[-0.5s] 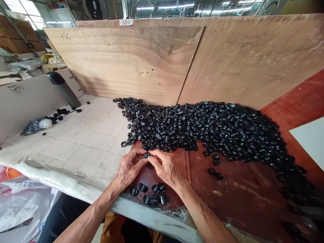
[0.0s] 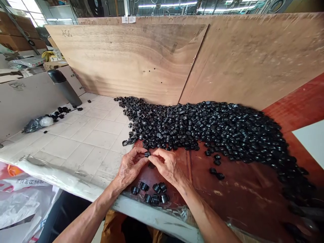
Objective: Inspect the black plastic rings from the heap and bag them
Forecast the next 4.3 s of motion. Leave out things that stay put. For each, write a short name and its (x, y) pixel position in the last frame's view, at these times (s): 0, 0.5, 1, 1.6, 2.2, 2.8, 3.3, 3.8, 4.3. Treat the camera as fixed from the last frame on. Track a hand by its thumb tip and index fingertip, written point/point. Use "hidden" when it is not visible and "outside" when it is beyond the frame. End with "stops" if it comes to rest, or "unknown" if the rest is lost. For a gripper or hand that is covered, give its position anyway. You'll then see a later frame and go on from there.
black plastic ring: (147, 154) (147, 164) (149, 179) stops
black plastic ring: hidden hidden (169, 148) (151, 160) (151, 155) (151, 154) (152, 155) (151, 155) (149, 153)
left hand: (149, 158)/(147, 153) (149, 167)/(150, 164) (152, 163)/(156, 159) (147, 156)/(150, 152) (149, 153)/(150, 150) (151, 158)/(149, 152) (151, 158)/(149, 153) (151, 158)/(150, 152) (150, 156)/(148, 152)
right hand: (150, 156)/(152, 161) (151, 161)/(152, 165) (167, 151)/(165, 147) (150, 162)/(149, 157) (151, 157)/(151, 155) (153, 157)/(152, 155) (152, 157)/(150, 155) (153, 153)/(154, 162) (151, 155)/(155, 163)

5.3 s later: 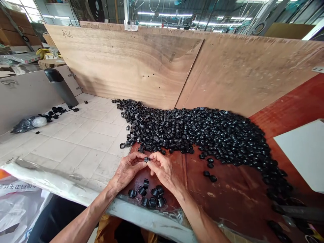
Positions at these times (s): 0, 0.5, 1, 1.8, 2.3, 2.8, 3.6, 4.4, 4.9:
black plastic ring: (146, 159) (152, 180) stops
left hand: (148, 162)/(147, 158) (146, 159)/(140, 164) (141, 156)/(142, 150) (143, 160)/(146, 153) (145, 160)/(147, 155) (149, 160)/(149, 155) (149, 163)/(150, 159) stops
right hand: (148, 162)/(148, 162) (163, 155)/(165, 153) (153, 161)/(151, 160) (157, 158)/(154, 156) (153, 159)/(150, 157) (152, 159)/(150, 157) (152, 155)/(155, 167) (150, 160)/(153, 165) (149, 160)/(148, 160)

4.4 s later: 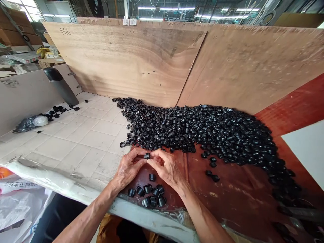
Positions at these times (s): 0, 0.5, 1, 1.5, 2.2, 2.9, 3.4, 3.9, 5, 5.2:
black plastic ring: (147, 156) (147, 158) (141, 184) stops
left hand: (147, 159)/(148, 155) (146, 161)/(148, 157) (121, 147)/(116, 143) (144, 155)/(143, 144) (143, 162)/(146, 157) (147, 164)/(147, 158) stops
right hand: (149, 159)/(153, 164) (149, 159)/(148, 159) (155, 160)/(159, 164) (162, 157)/(161, 154) (156, 166)/(153, 161) (150, 164)/(148, 159) (150, 163)/(149, 160) (149, 160)/(149, 163) (149, 161)/(149, 156) (150, 162)/(149, 156)

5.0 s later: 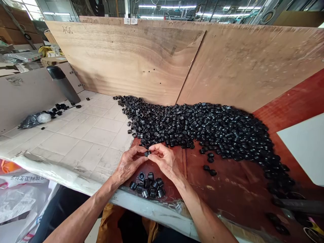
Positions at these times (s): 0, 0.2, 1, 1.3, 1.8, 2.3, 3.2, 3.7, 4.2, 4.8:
bunch of black plastic rings: (148, 187) (148, 187) (148, 187) (148, 187) (148, 187) (148, 187) (148, 187) (146, 188) (139, 211) hidden
left hand: (147, 157)/(146, 152) (147, 157)/(146, 152) (146, 157)/(147, 152) (147, 157)/(148, 153) (147, 156)/(146, 152) (146, 155)/(145, 151) (147, 158)/(150, 155) (149, 170)/(155, 172) (142, 198)/(145, 202) (150, 171)/(140, 144)
right hand: (149, 156)/(149, 151) (150, 156)/(149, 151) (149, 153)/(148, 148) (150, 153)/(147, 153) (149, 152)/(146, 150) (147, 155)/(150, 159) (150, 156)/(150, 156) (153, 174)/(152, 165) (146, 195)/(143, 189) (186, 173)/(210, 160)

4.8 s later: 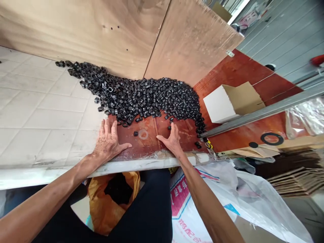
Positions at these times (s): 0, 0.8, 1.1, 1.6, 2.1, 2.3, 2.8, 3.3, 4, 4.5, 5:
handful of black plastic rings: hidden (126, 114) (124, 121) (121, 128) (119, 126) stops
black plastic ring: hidden hidden hidden hidden hidden hidden (121, 142) (113, 139) (117, 137) stops
left hand: (130, 142)/(116, 121) (126, 118)/(115, 104) (125, 124)/(118, 115) (116, 132)/(111, 123) (123, 143)/(123, 138) (124, 145)/(123, 140) (119, 145)/(123, 140) (114, 144)/(112, 137) (117, 141)/(114, 136) stops
right hand: (157, 136)/(171, 123) (128, 122)/(141, 108) (126, 126)/(132, 116) (129, 128)/(130, 119) (129, 141)/(129, 135) (130, 139)/(128, 137) (127, 141)/(125, 141) (119, 136)/(118, 133) (121, 137)/(119, 136) (119, 138)/(116, 134) (119, 140)/(116, 136)

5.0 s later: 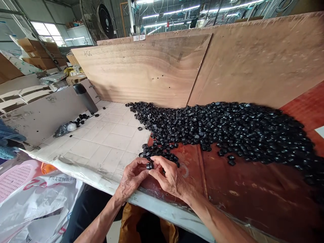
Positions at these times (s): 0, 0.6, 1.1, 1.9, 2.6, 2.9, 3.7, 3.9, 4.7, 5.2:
black plastic ring: (150, 165) (148, 165) (152, 172) (168, 196) stops
black plastic ring: hidden hidden hidden hidden (158, 172) (156, 166) (151, 167) stops
left hand: (149, 170)/(148, 164) (148, 170)/(147, 163) (149, 176)/(152, 171) (153, 172)/(153, 170) (150, 171)/(154, 167) (150, 173)/(153, 166) stops
right hand: (151, 168)/(150, 164) (150, 171)/(156, 175) (153, 174)/(156, 177) (166, 170)/(163, 166) (160, 174)/(160, 172) (159, 165)/(157, 162) (156, 168)/(154, 163) (156, 168)/(153, 164) (155, 166)/(153, 167) (153, 166)/(153, 159)

